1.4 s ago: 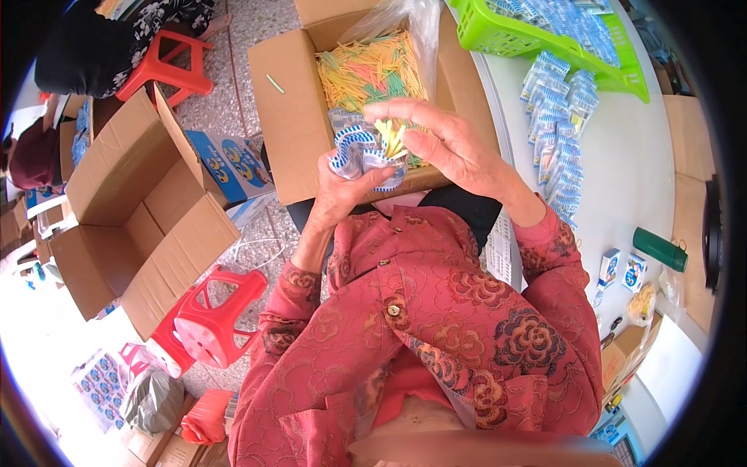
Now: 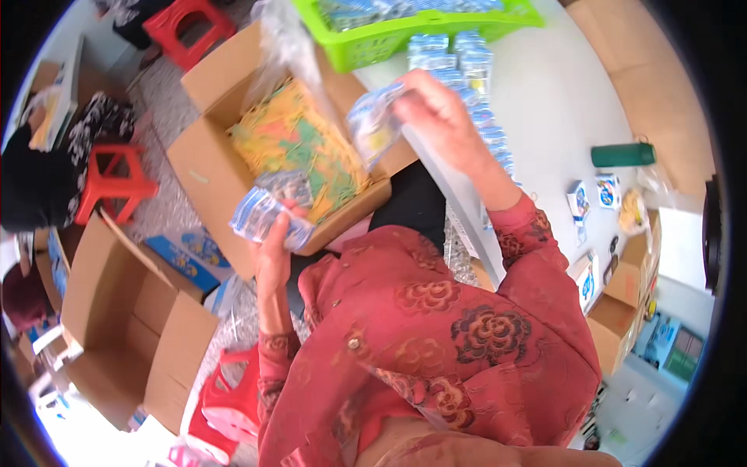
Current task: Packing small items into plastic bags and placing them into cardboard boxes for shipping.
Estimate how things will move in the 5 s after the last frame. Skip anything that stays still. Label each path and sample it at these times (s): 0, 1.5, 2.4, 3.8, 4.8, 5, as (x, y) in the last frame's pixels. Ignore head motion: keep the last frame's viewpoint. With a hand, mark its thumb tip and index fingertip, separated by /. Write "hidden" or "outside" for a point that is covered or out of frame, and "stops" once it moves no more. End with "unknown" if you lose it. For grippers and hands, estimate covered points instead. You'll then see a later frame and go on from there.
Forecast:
stack of blue-striped plastic bags: (266, 218) (285, 208) (279, 210) (240, 231) (246, 224) (246, 223)
blue-striped plastic bag: (375, 123) (482, 69) stops
blue-striped plastic bag: hidden hidden (298, 200) (263, 222) (270, 215) (269, 213)
left hand: (285, 213)/(286, 200) (311, 210)/(307, 195) (308, 214)/(299, 200) (273, 225)/(256, 216) (277, 220)/(263, 211) (275, 217)/(265, 209)
right hand: (399, 108)/(392, 96) (299, 202)/(310, 189) (304, 196)/(306, 183) (307, 131)/(307, 130) (298, 150)/(297, 150) (296, 150)/(298, 145)

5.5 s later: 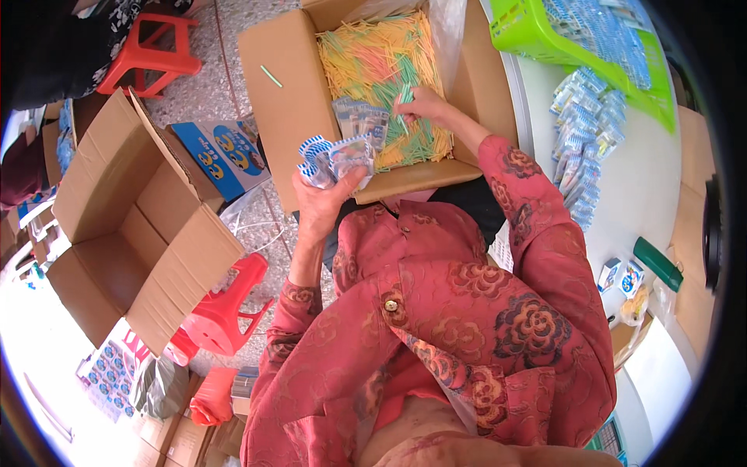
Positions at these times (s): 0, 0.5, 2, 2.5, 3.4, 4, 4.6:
stack of blue-striped plastic bags: (317, 161) (324, 182) (387, 170) (385, 174) (368, 175) (386, 174) (401, 167)
blue-striped plastic bag: (353, 161) (359, 177) (414, 189) (415, 178) (415, 173) (631, 156) (608, 125)
bunch of green sticks: (405, 103) (421, 135) (448, 179) (422, 172) (421, 193) (626, 160) hidden
left hand: (361, 169)/(351, 153) (369, 190)/(359, 170) (417, 195)/(411, 179) (417, 196)/(410, 176) (413, 199)/(402, 164) (403, 174)/(411, 167) (422, 175)/(423, 162)
right hand: (394, 110)/(396, 109) (412, 147)/(414, 141) (427, 193)/(424, 182) (433, 174)/(418, 157) (455, 170)/(445, 160) (649, 161)/(647, 149) (617, 139)/(624, 131)

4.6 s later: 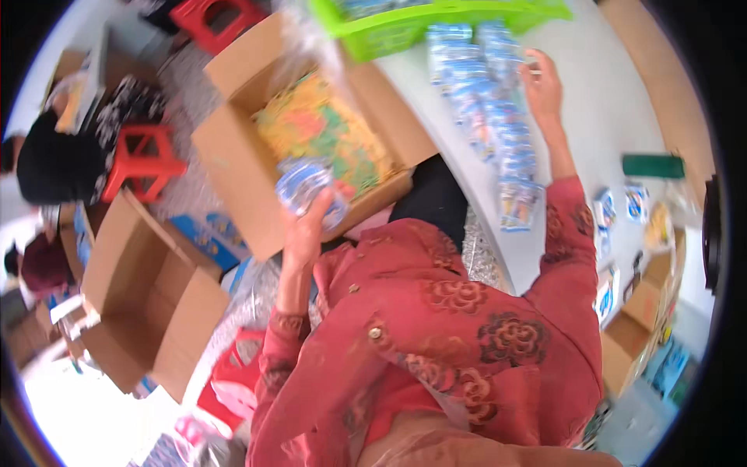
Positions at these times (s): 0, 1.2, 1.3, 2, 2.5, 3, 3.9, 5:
stack of blue-striped plastic bags: (309, 191) (302, 201) (299, 202) (284, 204) (268, 211) (267, 213) (269, 206) (274, 217)
blue-striped plastic bag: hidden (309, 210) (307, 211) (302, 211) (293, 211) (289, 214) (290, 207) (298, 217)
left hand: (326, 191)/(329, 181) (331, 210)/(321, 201) (329, 212)/(321, 200) (312, 207)/(304, 198) (299, 210)/(289, 205) (293, 209)/(288, 204) (294, 202)/(287, 198) (303, 216)/(297, 213)
right hand: (520, 66)/(521, 55) (325, 208)/(321, 204) (327, 206)/(323, 203) (315, 209)/(305, 199) (326, 120)/(326, 116) (316, 114)/(315, 114) (303, 112)/(305, 109) (330, 182)/(332, 179)

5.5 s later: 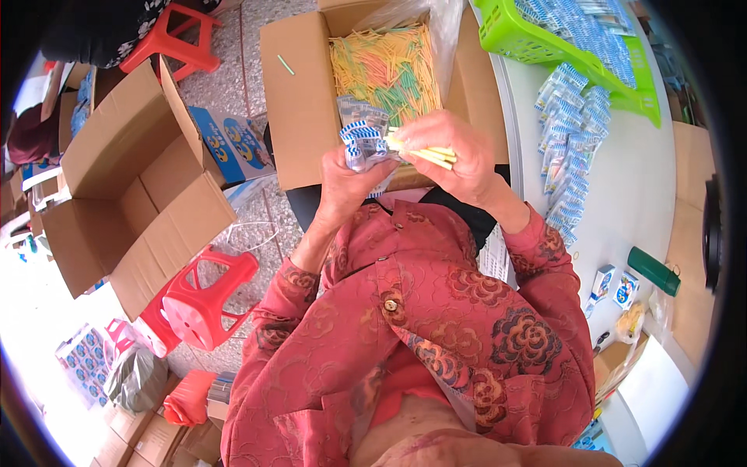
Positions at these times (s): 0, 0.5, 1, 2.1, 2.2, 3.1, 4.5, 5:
blue-striped plastic bag: (383, 156) (380, 167) (382, 166) (391, 163) (392, 164) (393, 156) (414, 159) (426, 152)
bunch of yellow and orange sticks: (425, 152) (416, 182) (417, 148) (394, 139) (394, 143) (392, 138) (423, 153) (426, 149)
left hand: (392, 164)/(387, 151) (390, 172)/(388, 158) (395, 167)/(390, 155) (396, 170)/(394, 155) (398, 172)/(395, 156) (395, 175)/(389, 146) (403, 177)/(396, 151) (413, 169)/(407, 137)
right hand: (408, 154)/(408, 142) (418, 189)/(412, 182) (406, 164)/(405, 152) (420, 145)/(401, 118) (421, 143)/(403, 123) (424, 148)/(425, 139) (460, 111)/(449, 100) (452, 145)/(455, 148)

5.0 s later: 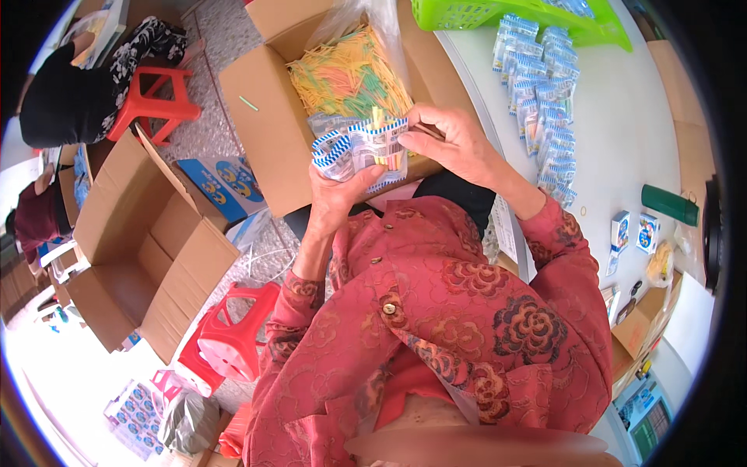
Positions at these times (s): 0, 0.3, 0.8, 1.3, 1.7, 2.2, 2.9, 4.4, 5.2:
stack of blue-striped plastic bags: (334, 155) (362, 152) (380, 161) (375, 161) (377, 162) (373, 150) (356, 151) (328, 155) (335, 154)
blue-striped plastic bag: (382, 149) (445, 117) (588, 101) (561, 98) (563, 96) (571, 86) stops
bunch of yellow and orange sticks: (385, 146) (444, 129) (583, 106) hidden hidden hidden hidden hidden hidden
left hand: (379, 169)/(367, 140) (384, 165)/(374, 136) (397, 168)/(398, 153) (395, 171)/(392, 151) (397, 173)/(394, 152) (397, 161)/(388, 139) (384, 166)/(376, 146) (366, 173)/(348, 153) (371, 170)/(356, 151)
right hand: (406, 135)/(412, 137) (475, 105)/(477, 113) (598, 95)/(593, 94) (562, 96)/(564, 92) (556, 102)/(562, 97) (578, 92)/(587, 88) (376, 155)/(384, 144) (395, 102)/(386, 107) (352, 118)/(335, 109)

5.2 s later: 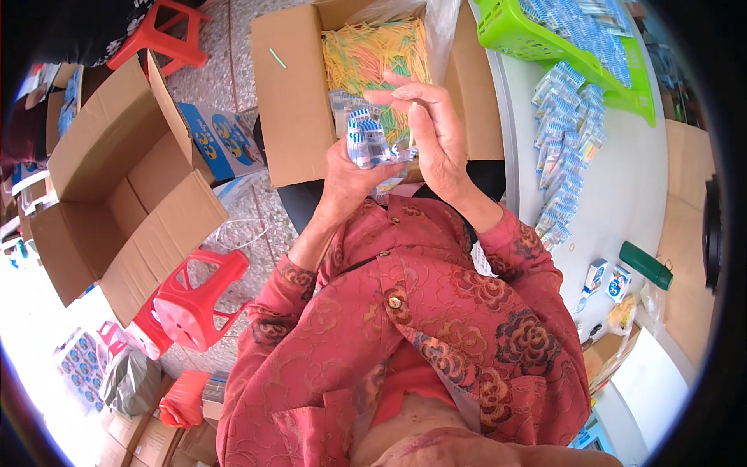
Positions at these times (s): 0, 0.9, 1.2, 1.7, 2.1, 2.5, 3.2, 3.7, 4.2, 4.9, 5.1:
stack of blue-striped plastic bags: (365, 138) (357, 139) (354, 141) (348, 135) (346, 136) (317, 137) (317, 136) (315, 131) (314, 132) (318, 144) (326, 146)
blue-striped plastic bag: (398, 158) (391, 148) (390, 150) (377, 147) (378, 149) (352, 151) (349, 143) (346, 138) (347, 138) (354, 151) (359, 152)
bunch of orange sticks: hidden hidden hidden hidden hidden hidden hidden hidden (371, 69) (388, 146) (400, 117)
left hand: (399, 164)/(387, 140) (392, 162)/(379, 136) (389, 163)/(377, 142) (383, 158)/(370, 133) (381, 158)/(364, 132) (356, 151)/(335, 142) (351, 145)/(335, 141) (349, 139)/(328, 134) (349, 140)/(331, 134) (356, 156)/(340, 148) (363, 160)/(347, 149)
right hand: (415, 109)/(397, 95) (403, 149)/(387, 110) (401, 151)/(395, 130) (400, 151)/(396, 130) (399, 159)/(405, 150) (413, 70)/(411, 63) (383, 73)/(386, 74) (365, 68)/(367, 62) (365, 66)/(372, 64) (390, 161)/(392, 163) (393, 131)/(396, 135)

